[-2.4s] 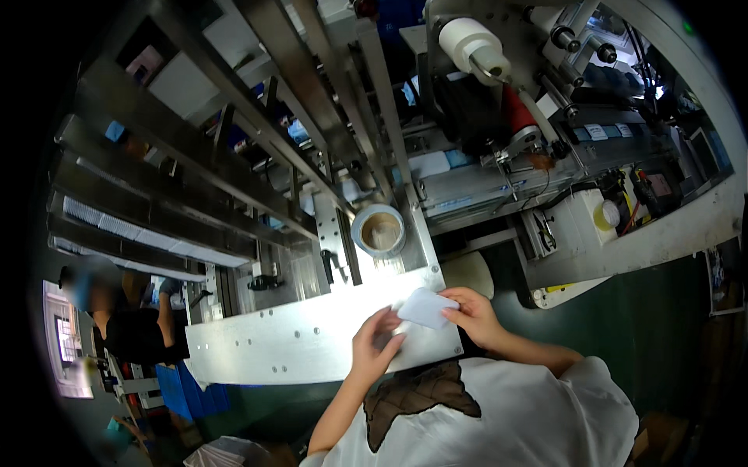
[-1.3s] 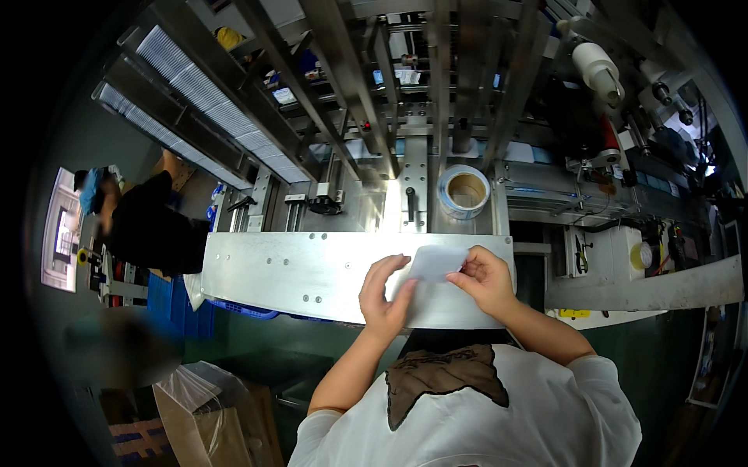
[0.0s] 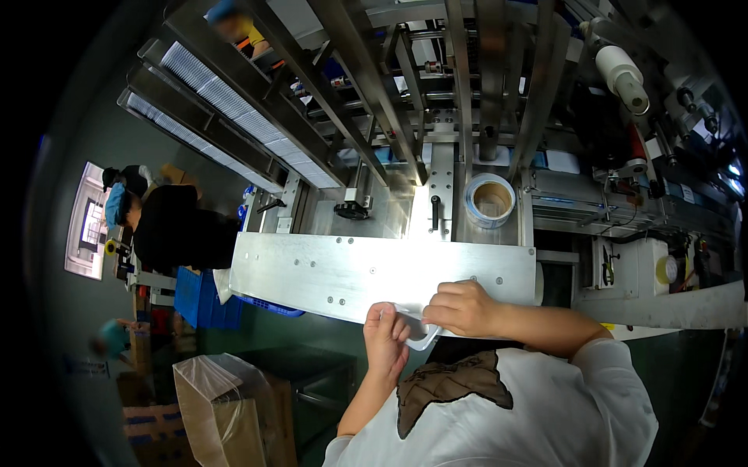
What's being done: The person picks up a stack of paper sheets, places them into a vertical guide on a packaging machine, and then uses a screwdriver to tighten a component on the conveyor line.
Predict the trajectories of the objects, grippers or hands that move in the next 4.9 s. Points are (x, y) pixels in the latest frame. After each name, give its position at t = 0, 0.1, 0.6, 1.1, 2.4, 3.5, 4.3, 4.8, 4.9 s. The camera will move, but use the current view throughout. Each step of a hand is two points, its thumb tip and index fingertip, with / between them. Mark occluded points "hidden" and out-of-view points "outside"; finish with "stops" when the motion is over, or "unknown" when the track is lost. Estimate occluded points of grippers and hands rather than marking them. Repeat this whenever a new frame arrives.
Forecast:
small white plastic card: (417, 330) (423, 335) (389, 335) (392, 360) (313, 274) hidden hidden (318, 270) hidden
left hand: (388, 306)/(391, 311) (390, 309)/(393, 315) (351, 315)/(364, 320) (377, 354)/(374, 341) (329, 263)/(300, 268) unknown
right hand: (432, 319)/(430, 312) (443, 320)/(438, 315) (458, 329)/(462, 322) (439, 331)/(428, 314) (527, 137)/(531, 135) (531, 136)/(531, 134) (528, 136)/(527, 130) stops

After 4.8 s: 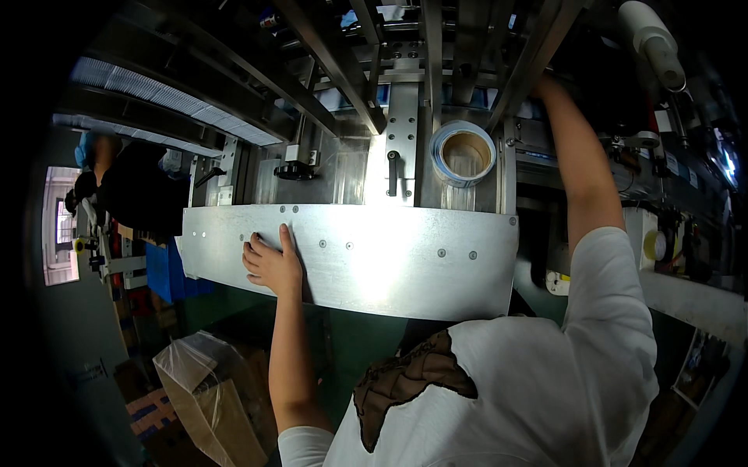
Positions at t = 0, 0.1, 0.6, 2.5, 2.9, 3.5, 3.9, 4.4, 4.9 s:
right hand: (511, 75)/(509, 68) (513, 74)/(513, 68) (526, 75)/(523, 74) (507, 70)/(508, 66) (498, 74)/(510, 69) (497, 73)/(512, 66) (498, 71)/(512, 64) (510, 70)/(516, 65) (512, 74)/(516, 69)

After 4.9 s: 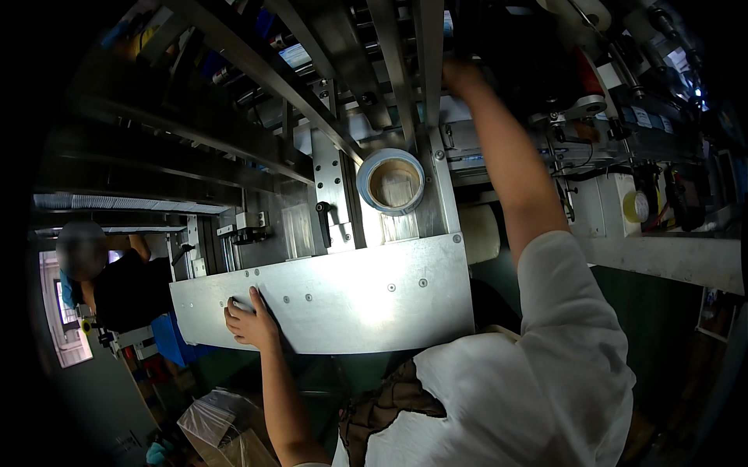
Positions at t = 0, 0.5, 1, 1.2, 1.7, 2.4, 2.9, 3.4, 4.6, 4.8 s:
right hand: (437, 76)/(442, 69) (437, 73)/(439, 68) (438, 78)/(442, 73) (434, 72)/(441, 70) (440, 72)/(449, 65) (441, 71)/(448, 63) (438, 77)/(447, 74) (439, 71)/(448, 76) (469, 142)/(477, 145) (471, 135)/(479, 139)

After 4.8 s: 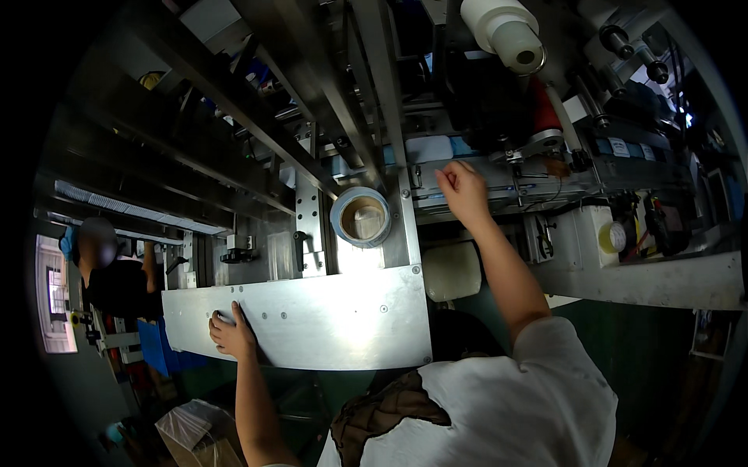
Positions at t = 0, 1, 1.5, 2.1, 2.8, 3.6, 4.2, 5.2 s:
right hand: (439, 175)/(447, 178) (422, 119)/(427, 118) (415, 120)/(417, 113) (415, 113)/(416, 104) (420, 117)/(421, 108) (428, 117)/(419, 120) (419, 125)/(416, 117) (413, 128)/(418, 114)

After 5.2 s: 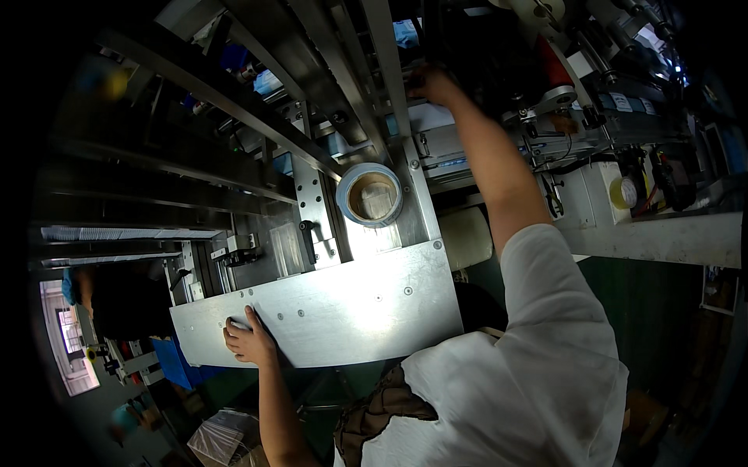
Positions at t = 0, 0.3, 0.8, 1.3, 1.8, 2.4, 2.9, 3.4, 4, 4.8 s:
right hand: (409, 96)/(412, 80) (409, 104)/(414, 83) (429, 104)/(412, 81) (427, 104)/(410, 84) (422, 106)/(410, 88) (408, 91)/(407, 80) (415, 89)/(411, 82) (416, 87)/(410, 81) (424, 95)/(407, 77) (426, 103)/(409, 76)

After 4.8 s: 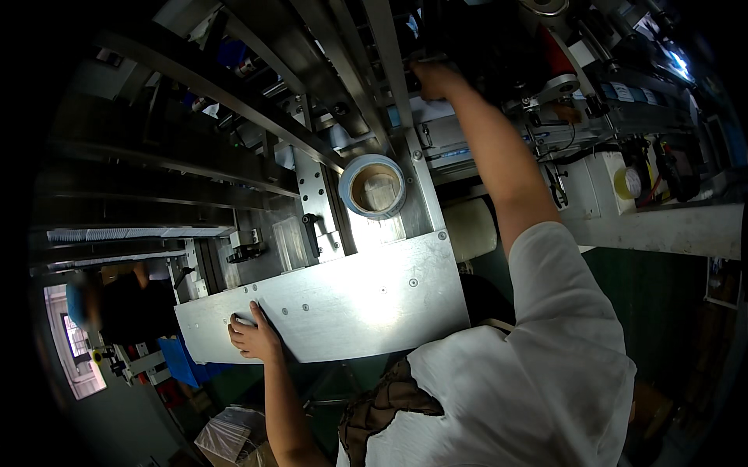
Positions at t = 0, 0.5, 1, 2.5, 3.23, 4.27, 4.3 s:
right hand: (426, 95)/(408, 68) (422, 87)/(410, 71) (418, 84)/(408, 70) (413, 70)/(420, 64) (402, 75)/(413, 73) (418, 68)/(422, 65) (415, 69)/(419, 67)

